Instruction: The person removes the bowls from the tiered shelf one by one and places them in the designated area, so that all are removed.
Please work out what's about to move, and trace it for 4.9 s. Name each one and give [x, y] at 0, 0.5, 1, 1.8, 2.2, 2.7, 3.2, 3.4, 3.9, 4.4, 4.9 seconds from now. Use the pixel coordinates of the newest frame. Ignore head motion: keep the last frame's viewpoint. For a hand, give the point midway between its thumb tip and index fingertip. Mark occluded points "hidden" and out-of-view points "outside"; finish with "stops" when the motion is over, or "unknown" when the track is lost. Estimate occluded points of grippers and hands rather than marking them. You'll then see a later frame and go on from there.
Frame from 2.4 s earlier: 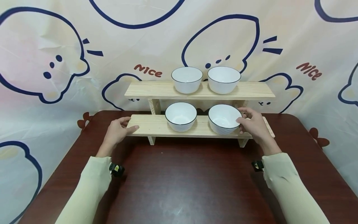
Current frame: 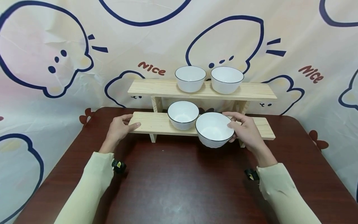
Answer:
white bowl with dark rim: [215, 129] [207, 135] [200, 137] [189, 140] [183, 141] [175, 144] [168, 146] [165, 147] [161, 149] [157, 150] [153, 152]
right hand: [222, 119] [214, 124] [205, 126] [195, 128] [189, 130] [182, 132] [176, 135] [173, 136] [169, 138] [166, 140] [162, 144]

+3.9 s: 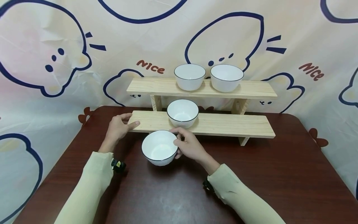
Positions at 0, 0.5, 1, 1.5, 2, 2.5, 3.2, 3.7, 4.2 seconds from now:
white bowl with dark rim: [160, 147] [156, 148] [153, 151] [151, 153] [148, 153] stops
right hand: [168, 137] [166, 139] [162, 142] [159, 144] [157, 144] [154, 144] [156, 145] [157, 145] [164, 141]

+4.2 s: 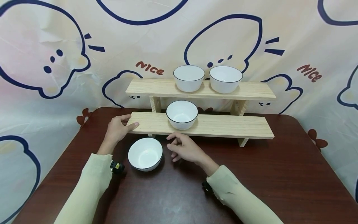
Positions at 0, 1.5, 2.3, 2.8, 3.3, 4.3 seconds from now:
right hand: [163, 143] [191, 121] [191, 107] [188, 108] [190, 108] [191, 111]

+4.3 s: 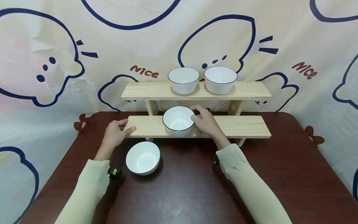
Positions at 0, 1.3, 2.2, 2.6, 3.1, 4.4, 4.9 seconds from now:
white bowl with dark rim: [179, 121] [174, 142] [175, 151] [176, 153] [177, 155] stops
right hand: [187, 113] [183, 131] [183, 141] [184, 144] [185, 146] [184, 146] [188, 142]

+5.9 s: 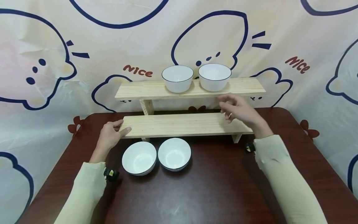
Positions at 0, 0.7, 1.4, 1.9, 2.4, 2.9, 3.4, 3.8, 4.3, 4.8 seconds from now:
white bowl with dark rim: [215, 77] [215, 77] [215, 77] [214, 77] [215, 77] [214, 78] [215, 80] [214, 84] [212, 89] [209, 96]
right hand: [214, 102] [233, 78] [227, 70] [224, 69] [224, 72] [225, 72] [226, 75] [225, 78] [223, 83] [220, 89]

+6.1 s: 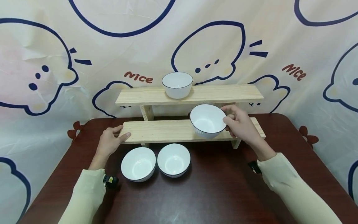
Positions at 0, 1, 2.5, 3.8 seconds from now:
white bowl with dark rim: [209, 121] [212, 139] [208, 158] [208, 161]
right hand: [219, 114] [220, 131] [215, 149] [213, 153]

